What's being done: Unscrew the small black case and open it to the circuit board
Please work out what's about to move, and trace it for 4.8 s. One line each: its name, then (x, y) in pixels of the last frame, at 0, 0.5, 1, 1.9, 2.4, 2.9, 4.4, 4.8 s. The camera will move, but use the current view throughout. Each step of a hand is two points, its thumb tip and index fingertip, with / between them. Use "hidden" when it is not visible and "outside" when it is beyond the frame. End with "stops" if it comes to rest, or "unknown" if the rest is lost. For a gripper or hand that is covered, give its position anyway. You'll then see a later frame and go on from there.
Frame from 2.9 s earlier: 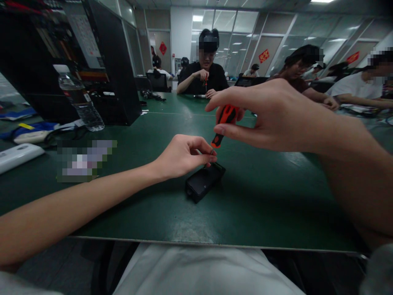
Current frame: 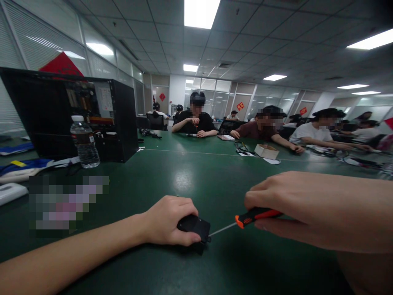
orange and black screwdriver: (247, 218) (247, 218) (247, 217) (227, 219) (216, 208) hidden (204, 209) (204, 209)
black case with green circuit board: (194, 232) (194, 232) (194, 232) (195, 231) (194, 228) (191, 224) (191, 221) (187, 221)
flat black case lid: (195, 225) (194, 226) (195, 226) (196, 224) (194, 221) (191, 216) (189, 181) (187, 192)
left hand: (204, 246)/(196, 224) (203, 244)/(196, 224) (202, 243)/(197, 223) (202, 236)/(201, 220) (191, 239)/(198, 208) (188, 230)/(188, 209) (184, 184)/(189, 183) (188, 191)/(190, 189)
right hand: (263, 219)/(265, 228) (262, 217)/(265, 225) (253, 221)/(260, 227) (226, 224)/(230, 225) (218, 212)/(213, 206) (217, 222)/(204, 209) (209, 233)/(197, 202) (194, 248)/(181, 218)

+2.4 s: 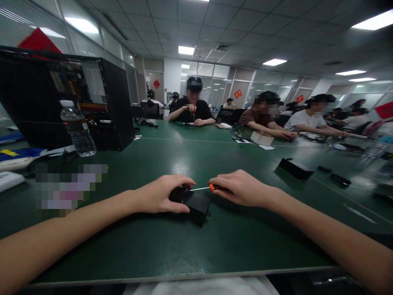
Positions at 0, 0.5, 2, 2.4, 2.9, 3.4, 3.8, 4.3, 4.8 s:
black case with green circuit board: (193, 205) (190, 202) (190, 200) (187, 200) (191, 200) (194, 202) (191, 201) stops
flat black case lid: (193, 199) (190, 195) (187, 164) (186, 175) (189, 180) (192, 181) (191, 180) (190, 177) (189, 177)
left hand: (191, 214)/(197, 188) (188, 206)/(187, 190) (183, 167)/(187, 167) (187, 173)/(188, 172) (189, 178)/(191, 178) (191, 180)/(194, 179) (191, 181)/(194, 178) (191, 177)/(193, 176) (190, 175)/(192, 174)
right hand: (215, 191)/(210, 187) (215, 199)/(202, 189) (208, 208)/(196, 182) (193, 221)/(181, 197) (200, 224)/(187, 199) (207, 219)/(195, 202) (204, 222)/(192, 198) (200, 220)/(188, 197) (198, 218)/(187, 197)

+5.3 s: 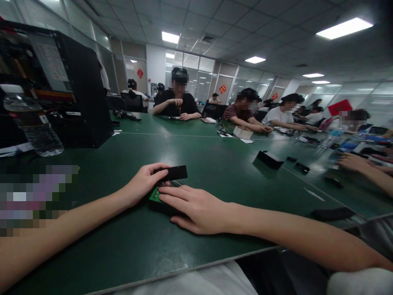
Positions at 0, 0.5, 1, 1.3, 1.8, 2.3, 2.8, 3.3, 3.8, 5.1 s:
black case with green circuit board: (166, 202) (235, 169) (300, 178) (299, 181) stops
flat black case lid: (173, 173) (177, 177) (185, 179) (191, 192) (268, 161) (300, 173) (302, 172) stops
left hand: (172, 171)/(174, 168) (177, 175)/(175, 175) (180, 184)/(183, 175) (184, 194)/(193, 182) (191, 199)/(197, 195) (191, 201)/(196, 204) (191, 201)/(194, 204) (191, 201)/(195, 205) (192, 205)/(196, 207) (194, 207)/(196, 210)
right hand: (173, 221)/(160, 201) (242, 179)/(230, 158) (287, 173)/(290, 162) (202, 224)/(189, 201) (266, 168)/(259, 161) (302, 174)/(302, 173) (298, 175)/(300, 172) (300, 171)/(302, 173) (288, 162)/(295, 169) (281, 164)/(288, 171)

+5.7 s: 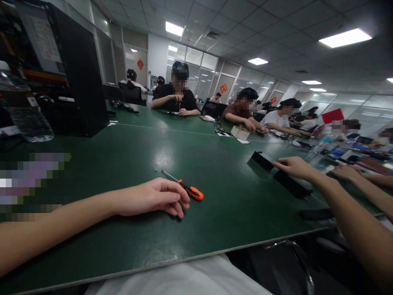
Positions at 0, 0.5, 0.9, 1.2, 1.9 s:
orange and black screwdriver: (186, 187) (186, 187) (186, 187) (177, 202) hidden
black case with green circuit board: (293, 183) (283, 182) (283, 182) (283, 182) hidden
second small black case: (262, 161) (223, 159) (188, 157) (168, 180) (173, 189)
left hand: (188, 202)/(189, 206) (188, 201)/(188, 206) (177, 186)/(181, 188) (171, 179)/(175, 168) (179, 192)/(179, 182)

